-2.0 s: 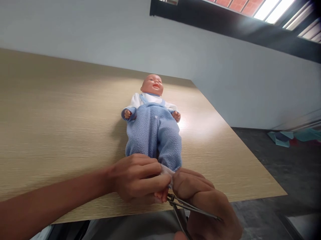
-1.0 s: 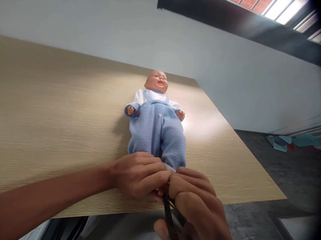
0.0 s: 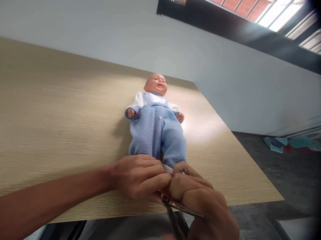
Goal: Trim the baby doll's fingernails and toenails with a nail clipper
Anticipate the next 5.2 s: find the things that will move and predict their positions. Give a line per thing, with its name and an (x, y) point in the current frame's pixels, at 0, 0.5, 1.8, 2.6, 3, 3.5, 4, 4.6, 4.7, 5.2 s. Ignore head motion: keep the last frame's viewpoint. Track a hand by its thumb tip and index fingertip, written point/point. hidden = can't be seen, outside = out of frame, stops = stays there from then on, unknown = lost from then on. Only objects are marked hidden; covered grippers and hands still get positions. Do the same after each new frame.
metal nail clipper: (176, 213) (173, 218) hidden (179, 195) (176, 188) (168, 191) (153, 194) (178, 188) (182, 189) (187, 187)
left hand: (171, 199)/(164, 186) (170, 193)/(172, 183) (166, 184)/(174, 181) (166, 190)/(169, 175) (170, 193)/(164, 178) (166, 189)/(161, 179) (162, 180)/(152, 180) (161, 186)/(163, 183) (161, 185)/(164, 183) (162, 185)/(164, 187)
right hand: outside/(172, 215) (162, 221)/(167, 224) (156, 206)/(157, 232) (166, 215)/(178, 195) (164, 197)/(173, 192) (166, 196)/(171, 195) (158, 197)/(155, 197) (169, 215)/(178, 198) (177, 218)/(184, 198) (185, 215)/(184, 195)

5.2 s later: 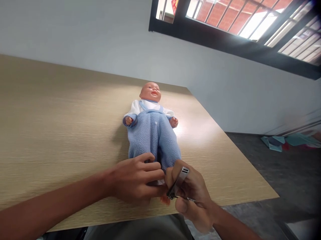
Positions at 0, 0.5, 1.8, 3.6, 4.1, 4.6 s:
metal nail clipper: (178, 185) (171, 203) (166, 212) hidden (163, 210) (167, 211)
left hand: (158, 187)/(161, 189) (158, 191)/(159, 176) (162, 192)/(159, 176) (164, 210)/(160, 173) (160, 183)/(160, 172) (164, 210)/(160, 172)
right hand: (174, 209)/(177, 193) (171, 220)/(170, 197) (168, 202)/(155, 192) unknown

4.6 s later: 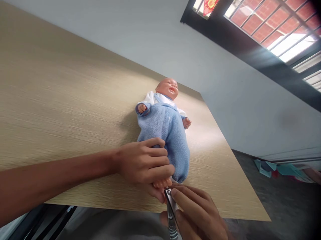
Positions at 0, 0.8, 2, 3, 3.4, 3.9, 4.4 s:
metal nail clipper: (171, 212) (165, 209) (166, 200) (159, 191) (160, 199) (157, 192) (155, 190)
left hand: (171, 211)/(168, 171) (169, 183)/(166, 172) (169, 168)/(166, 160) (169, 166)/(166, 160) (167, 164)/(165, 160) stops
right hand: (174, 202)/(168, 212) (173, 201)/(161, 191) (173, 200)/(169, 217) (166, 189)/(155, 192) (167, 200)/(160, 197) (167, 186)/(156, 187) (162, 188)/(153, 187)

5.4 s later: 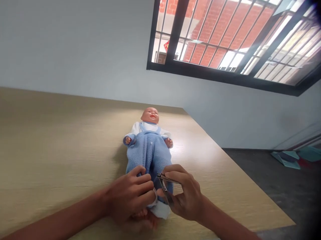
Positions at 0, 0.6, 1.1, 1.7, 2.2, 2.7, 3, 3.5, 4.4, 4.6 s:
metal nail clipper: (166, 184) (157, 159) (139, 127) (139, 128) (143, 124) (141, 133) stops
baby doll in blue overalls: (149, 153) (149, 151) (152, 159) stops
left hand: (156, 210)/(152, 199) (155, 215)/(146, 205) (137, 163)/(132, 166) (138, 142)/(138, 139) (137, 133)/(138, 130) stops
right hand: (163, 185)/(164, 175) (155, 165)/(155, 155) (133, 132)/(139, 125) (134, 131)/(141, 126) (137, 126)/(146, 123) (137, 138)/(139, 134) (139, 137)/(138, 138) (138, 137)/(136, 137) (138, 137)/(137, 133) (137, 137)/(137, 134)

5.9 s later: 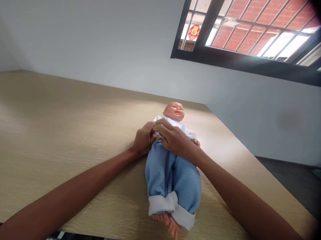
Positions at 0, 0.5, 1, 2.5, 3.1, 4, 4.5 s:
metal nail clipper: (157, 133) (163, 128) (161, 134) (174, 128) (174, 125) (161, 136) (160, 135)
right hand: (161, 135)/(155, 134) (158, 134)/(160, 128) (162, 134)/(157, 134) (172, 136)/(174, 129) (173, 132)/(174, 120) (164, 140)/(160, 135) (167, 137)/(165, 142)

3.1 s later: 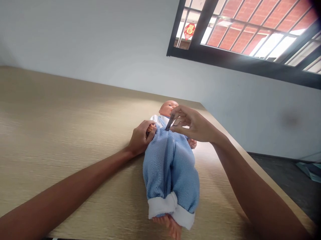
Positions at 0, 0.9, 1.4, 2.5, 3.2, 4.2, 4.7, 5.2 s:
metal nail clipper: (171, 123) (158, 135) (156, 134) (159, 135) (158, 134) (157, 132) (157, 132) (199, 130)
left hand: (155, 127)/(157, 125) (153, 129)/(156, 122) (153, 129)/(156, 123) (153, 130)/(156, 124) (153, 128)/(156, 120) (153, 128)/(155, 120) (153, 129)/(155, 122) (152, 134)/(150, 135)
right hand: (170, 130)/(170, 118) (160, 138)/(157, 133) (164, 136)/(162, 140) (160, 136)/(158, 134) (162, 136)/(157, 136) (162, 135)/(156, 139) (161, 135)/(154, 137) (197, 135)/(202, 126)

